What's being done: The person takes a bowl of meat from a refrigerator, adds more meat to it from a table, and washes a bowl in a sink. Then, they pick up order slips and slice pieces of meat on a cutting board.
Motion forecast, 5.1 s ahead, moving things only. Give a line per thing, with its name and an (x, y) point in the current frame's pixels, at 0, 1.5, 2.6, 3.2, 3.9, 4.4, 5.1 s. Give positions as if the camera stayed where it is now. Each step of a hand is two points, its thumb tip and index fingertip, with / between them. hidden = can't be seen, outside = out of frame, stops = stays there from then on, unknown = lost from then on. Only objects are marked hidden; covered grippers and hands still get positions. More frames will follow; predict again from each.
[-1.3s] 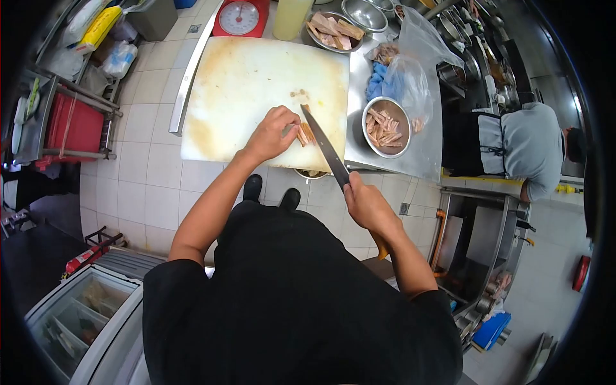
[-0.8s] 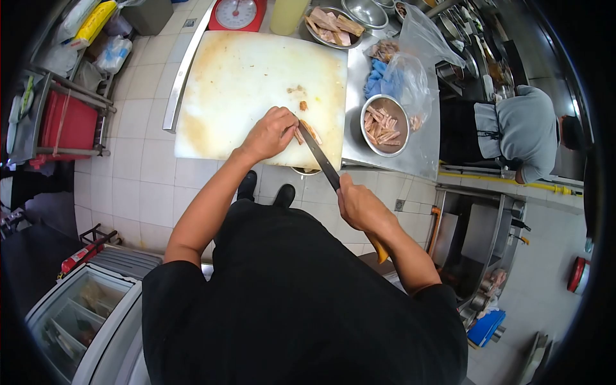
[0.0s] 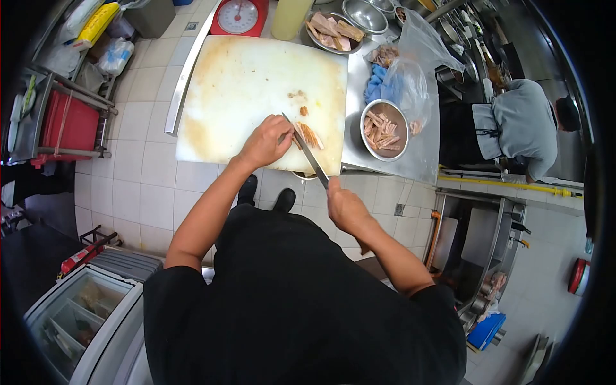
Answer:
long knife with yellow-orange handle: (321, 175) (326, 161) (322, 163) (323, 165) (319, 162) (324, 165) (325, 172)
narrow piece of meat: hidden hidden hidden hidden (270, 109) (282, 131) (293, 139)
left hand: (288, 134)/(289, 132) (349, 33)/(349, 31) (242, 94)/(241, 89) (256, 99)/(254, 85) (263, 110)/(264, 100) (276, 140)/(278, 124) (290, 147)/(287, 134)
right hand: (333, 194)/(336, 191) (333, 182)/(338, 182) (330, 184)/(336, 183) (336, 182)/(339, 180) (327, 184)/(328, 180) (330, 184)/(337, 183) (334, 187)/(338, 185)

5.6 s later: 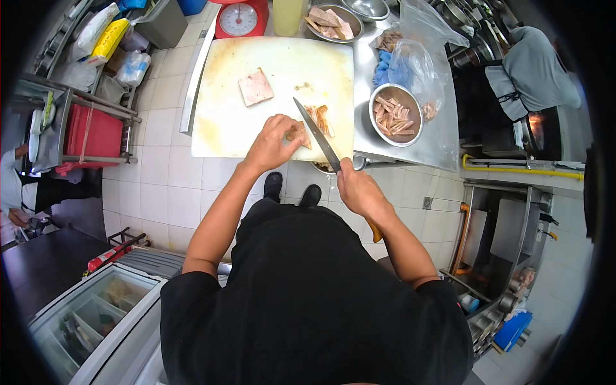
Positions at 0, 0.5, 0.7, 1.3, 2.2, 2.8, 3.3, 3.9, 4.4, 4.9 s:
long knife with yellow-orange handle: (332, 159) (338, 161) (340, 161) (332, 165) (334, 154) (334, 157) (331, 164) (326, 159) (316, 150) (323, 160)
narrow piece of meat: (300, 138) (304, 141) (298, 124) (296, 136) stops
left hand: (300, 139)/(298, 128) (297, 146)/(306, 133) (297, 134)/(295, 127) (293, 128)/(293, 126) (294, 131)/(296, 128) (291, 129)/(293, 125) stops
right hand: (342, 176)/(348, 174) (349, 178)/(355, 175) (350, 180)/(356, 176) (339, 177)/(346, 173) (344, 171)/(351, 169) (343, 175)/(351, 175) (344, 183)/(352, 179) (342, 180)/(348, 175) (329, 165)/(333, 162) (340, 180)/(342, 177)

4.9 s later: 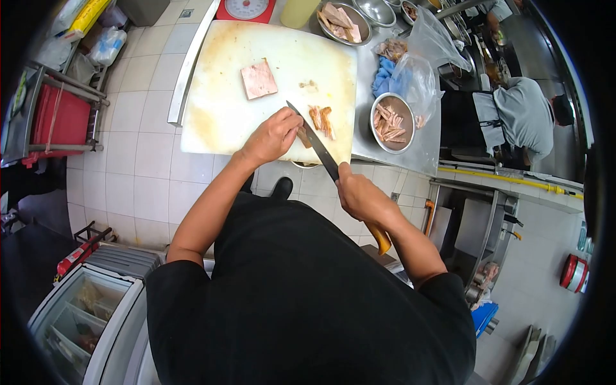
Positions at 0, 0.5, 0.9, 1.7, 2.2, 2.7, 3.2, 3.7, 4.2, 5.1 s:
long knife with yellow-orange handle: (330, 166) (320, 158) (350, 165) (348, 179) (335, 167) (332, 166) (326, 162) (329, 169) (339, 185) (330, 181)
right hand: (347, 187)/(347, 183) (329, 175)/(337, 173) (358, 184)/(365, 181) (360, 200)/(364, 198) (351, 191)/(351, 186) (345, 188)/(348, 184) (336, 183)/(341, 180) (338, 187)/(345, 184) (355, 205)/(356, 199) (347, 206)/(346, 198)

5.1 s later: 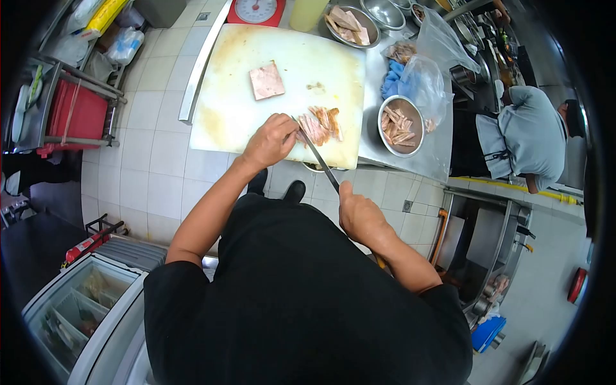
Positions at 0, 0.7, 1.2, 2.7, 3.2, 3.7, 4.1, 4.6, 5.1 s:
long knife with yellow-orange handle: (333, 181) (324, 178) (333, 168) (319, 164) (320, 151) (322, 156) (317, 162) (309, 156) (310, 156)
square slab of pink meat: (267, 81) (268, 82) (278, 83) (277, 127) (274, 136) (287, 132) (285, 133) (281, 135) (279, 135)
left hand: (292, 134)/(296, 129) (256, 80)/(244, 67) (277, 90)/(269, 77) (269, 131)/(271, 117) (267, 141)/(277, 122) (283, 130)/(286, 123) (280, 129)/(282, 122) (275, 129)/(277, 124) (271, 130)/(273, 126)
right hand: (349, 207)/(349, 199) (338, 196)/(343, 194) (341, 187)/(347, 186) (341, 185)/(340, 180) (329, 166)/(336, 165) (334, 174)/(339, 170) (336, 187)/(336, 182) (328, 175)/(328, 170) (331, 178)/(330, 171)

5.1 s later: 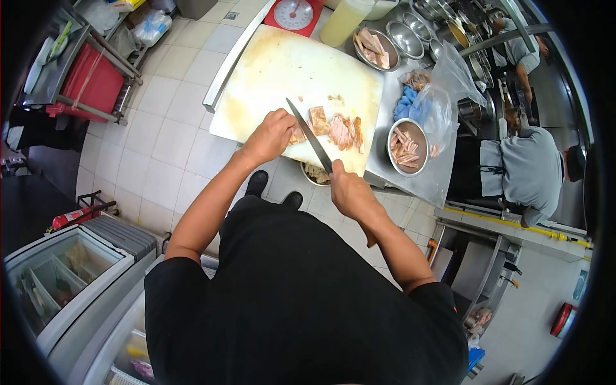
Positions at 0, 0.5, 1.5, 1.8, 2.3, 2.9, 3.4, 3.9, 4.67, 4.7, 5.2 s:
long knife with yellow-orange handle: (324, 160) (318, 166) (314, 159) (307, 160) (310, 158) (308, 154) (308, 171) (306, 171) (332, 161) stops
square slab of pink meat: (297, 136) (294, 137) (288, 137) (287, 137) (287, 137) (284, 134) hidden hidden hidden hidden hidden
half slab of browned meat: (319, 120) (319, 120) (319, 120) (319, 120) (319, 120) (319, 120) (321, 112) (321, 113) (297, 116) stops
left hand: (291, 129)/(294, 126) (288, 129)/(291, 126) (282, 133)/(284, 130) (281, 133)/(283, 130) (279, 133)/(283, 131) (280, 132)/(281, 128) (325, 116)/(328, 95) (318, 123)/(318, 111) (295, 112)/(293, 108) (293, 115)/(290, 111) (292, 127)/(294, 112)
right hand: (341, 183)/(340, 177) (332, 189)/(333, 183) (328, 177)/(329, 174) (315, 176)/(321, 175) (321, 174)/(327, 173) (317, 170)/(324, 168) (318, 183)/(324, 179) (316, 185)/(320, 179) (339, 176)/(344, 177) stops

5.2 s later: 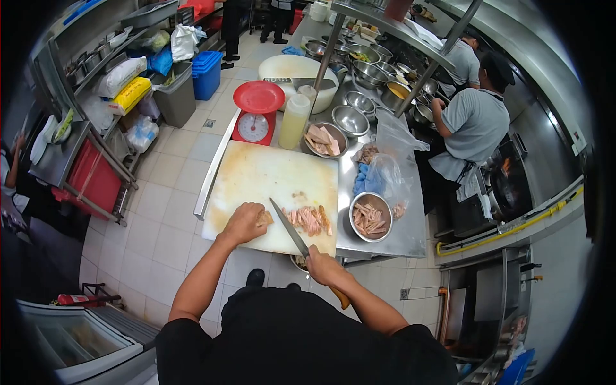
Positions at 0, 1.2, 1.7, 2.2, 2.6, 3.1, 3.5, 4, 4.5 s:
long knife with yellow-orange handle: (302, 247) (297, 250) (294, 253) (288, 249) (286, 245) (290, 244) (295, 249) (296, 252) (289, 250)
half slab of browned meat: (265, 219) (269, 227) (267, 227) (266, 227) (264, 228) (258, 231) (267, 220) (263, 225) (255, 216)
left hand: (265, 226)/(263, 213) (265, 227)/(267, 223) (265, 226)/(268, 223) (262, 226)/(264, 223) (261, 228)/(262, 225) (256, 235)/(256, 227) (266, 226)/(266, 219) (261, 232)/(261, 219) (262, 225)/(261, 209)
right hand: (310, 259)/(316, 257) (305, 261)/(311, 259) (304, 266)/(308, 264) (296, 259)/(300, 257) (299, 260)/(300, 255) (297, 254)/(303, 253) (302, 258)/(308, 258) (305, 261)/(309, 260) (297, 260)/(302, 259)

